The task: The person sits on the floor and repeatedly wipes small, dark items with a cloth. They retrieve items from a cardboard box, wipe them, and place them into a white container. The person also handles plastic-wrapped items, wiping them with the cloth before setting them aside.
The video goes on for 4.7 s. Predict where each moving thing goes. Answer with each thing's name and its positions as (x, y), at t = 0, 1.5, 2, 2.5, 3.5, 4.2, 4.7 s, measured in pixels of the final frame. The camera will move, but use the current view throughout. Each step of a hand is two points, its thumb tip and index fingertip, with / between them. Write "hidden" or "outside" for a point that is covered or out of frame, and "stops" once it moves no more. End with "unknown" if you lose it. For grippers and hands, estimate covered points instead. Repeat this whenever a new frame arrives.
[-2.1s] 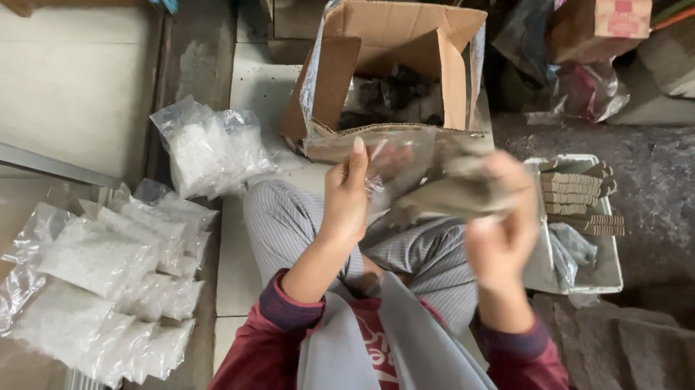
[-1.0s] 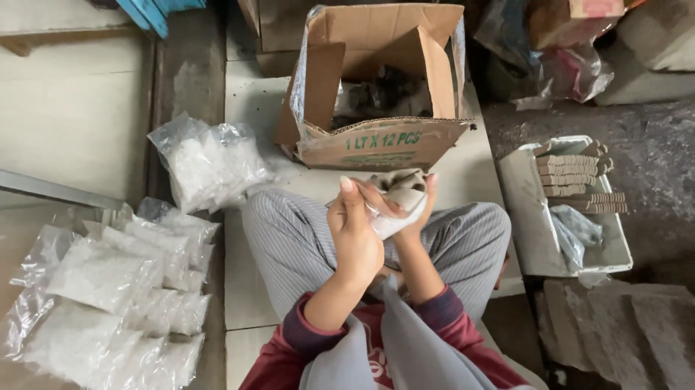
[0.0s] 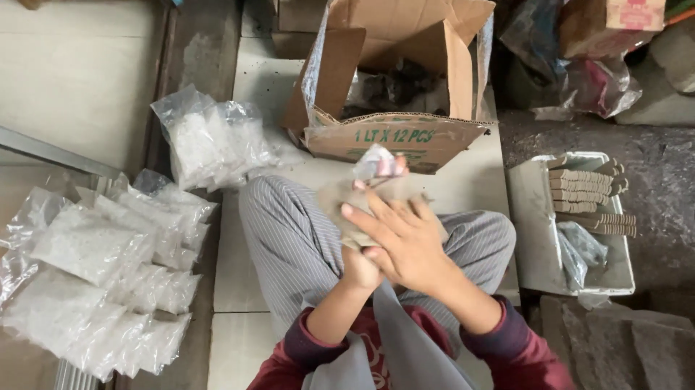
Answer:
olive-grey wiping cloth: (369, 204) (420, 191) (430, 235) (342, 198) (359, 167) (338, 213) (100, 276)
clear packet of white granules with long flap: (376, 190) (369, 193) (357, 211) (368, 210) (365, 241) (307, 204) (95, 265)
left hand: (341, 189)/(384, 177) (300, 185)/(324, 147) (332, 205)/(364, 176) (343, 216)/(369, 197) (343, 207)/(367, 190) (272, 220)/(283, 216) (40, 297)/outside
right hand: (373, 245)/(366, 211) (439, 209)/(412, 194) (481, 258)/(477, 235) (348, 231)/(341, 182) (374, 192)/(368, 150) (332, 226)/(338, 208) (107, 287)/(81, 256)

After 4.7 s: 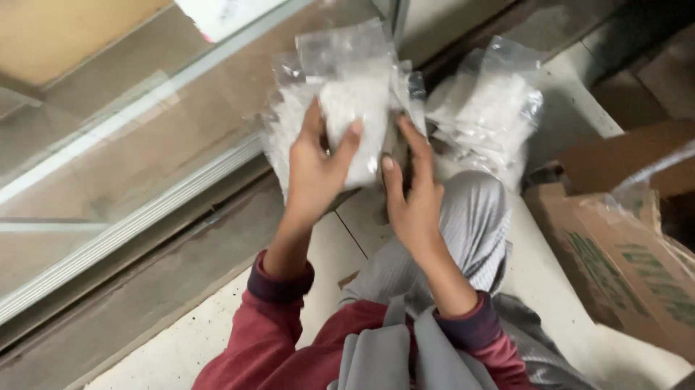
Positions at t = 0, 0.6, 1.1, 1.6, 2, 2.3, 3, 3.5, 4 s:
olive-grey wiping cloth: (395, 146) (436, 150) (593, 353) outside (623, 228) (619, 220) outside outside outside
clear packet of white granules with long flap: (353, 114) (347, 92) stops
clear packet of white granules: hidden hidden hidden hidden hidden hidden outside (667, 344) (588, 354)
open cardboard box with green print: (630, 238) (630, 238) (630, 238) (663, 244) (676, 244) (682, 238) outside outside outside
left hand: (363, 121)/(319, 89) (334, 91)/(304, 60) (636, 209)/(664, 198) (646, 292)/(654, 297) (661, 275)/(676, 288) (664, 262)/(674, 278) (682, 286)/(691, 279) (683, 286)/outside (604, 326)/(618, 320)
right hand: (390, 158)/(405, 120) (415, 173)/(440, 138) (608, 362)/(612, 363) outside (643, 192)/(640, 202) (650, 184)/(635, 178) outside outside outside/(574, 383)

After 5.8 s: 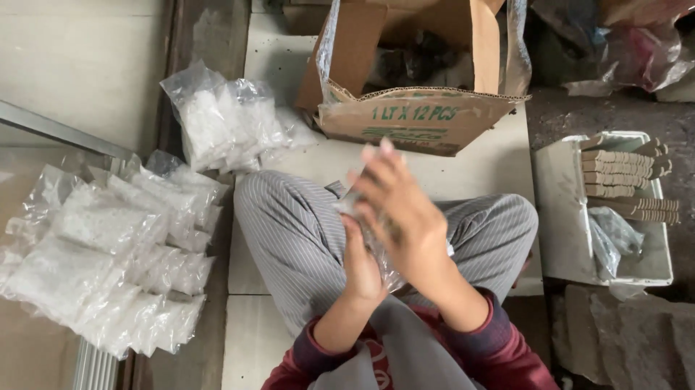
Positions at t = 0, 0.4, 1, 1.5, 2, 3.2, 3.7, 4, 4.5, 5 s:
olive-grey wiping cloth: (389, 222) (386, 237) (398, 183) (396, 198) (392, 203) (435, 194) (427, 212) (487, 172) (436, 217) (487, 204)
clear packet of white granules: (375, 238) (348, 177) (367, 215) (380, 231) (390, 244) (403, 242) (396, 252) (402, 252) (391, 253) (402, 250)
left hand: (336, 208)/(351, 176) (303, 171)/(324, 140) (343, 212)/(367, 172) (363, 216)/(386, 228) (383, 228)/(382, 256) (403, 254)/(388, 240) (401, 249)/(387, 241) (400, 255)/(388, 246) (390, 247)/(381, 245) (395, 247)/(384, 244)
right hand: (357, 202)/(352, 177) (380, 219)/(378, 191) (388, 170)/(386, 146) (368, 185)/(364, 165) (363, 201)/(371, 177) (413, 187)/(417, 182) (398, 220)/(405, 189) (439, 176)/(452, 157) (409, 227)/(407, 196) (471, 218)/(468, 176)

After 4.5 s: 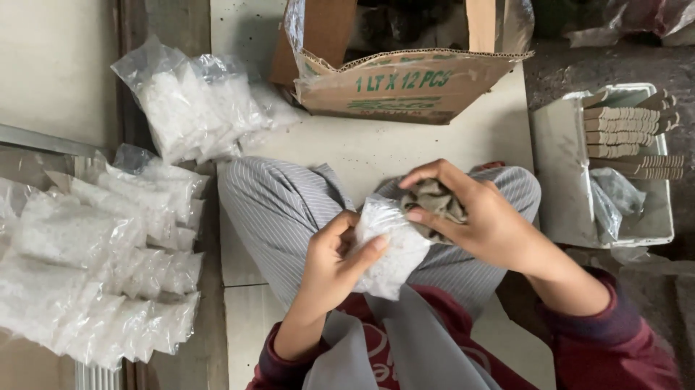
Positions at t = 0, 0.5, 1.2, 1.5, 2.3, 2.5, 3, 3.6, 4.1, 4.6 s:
olive-grey wiping cloth: (434, 206) (491, 188) (480, 194) (454, 209) (441, 209) (512, 151) (402, 220) (393, 217) (439, 226) (410, 216)
clear packet of white granules: (388, 247) (399, 243) (380, 238) (388, 247) (381, 247) (380, 254) (391, 265) (391, 266) (408, 271) (393, 261)
left hand: (387, 241)/(377, 238) (392, 241)/(379, 237) (371, 230)/(355, 241) (382, 242)/(357, 251) (373, 235)/(356, 245) (372, 240)/(359, 245) (393, 244)/(381, 244) (390, 245)/(381, 245) (405, 255)/(395, 253) (395, 248)/(381, 255)
right hand: (406, 218)/(401, 185) (474, 205)/(468, 157) (462, 216)/(472, 152) (428, 207)/(433, 191) (413, 216)/(416, 191) (488, 157)/(486, 138) (369, 224)/(369, 195) (359, 232)/(352, 189) (423, 228)/(418, 192) (390, 233)/(379, 196)

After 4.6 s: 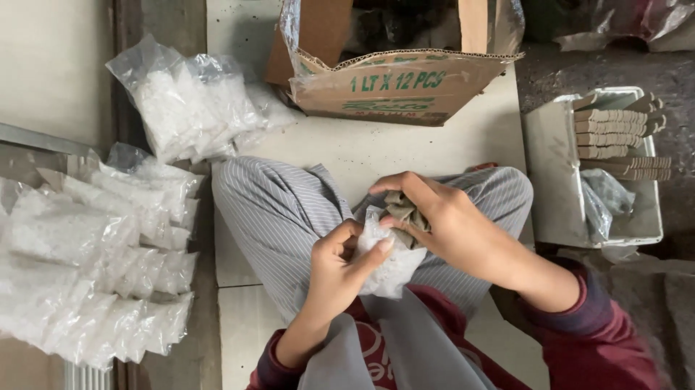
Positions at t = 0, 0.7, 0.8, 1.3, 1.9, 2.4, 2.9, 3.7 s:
olive-grey wiping cloth: (405, 212) (422, 244) (423, 243) (429, 238) (446, 232) (425, 221) (446, 216) (426, 185)
clear packet of white granules: (388, 258) (392, 264) (393, 263) (407, 271) (369, 222) (378, 209) (371, 219) (374, 219)
left hand: (390, 245)/(376, 251) (387, 229)/(382, 259) (384, 227)/(378, 256) (396, 236)/(390, 254) (328, 194)/(351, 218) (337, 258)/(354, 229) (326, 170)/(369, 150) (327, 198)/(324, 162)
right hand: (385, 229)/(374, 193) (394, 248)/(389, 216) (396, 246)/(392, 215) (398, 249)/(395, 204) (422, 219)/(428, 205) (397, 226)/(398, 187) (438, 215)/(446, 175) (419, 185)/(434, 158)

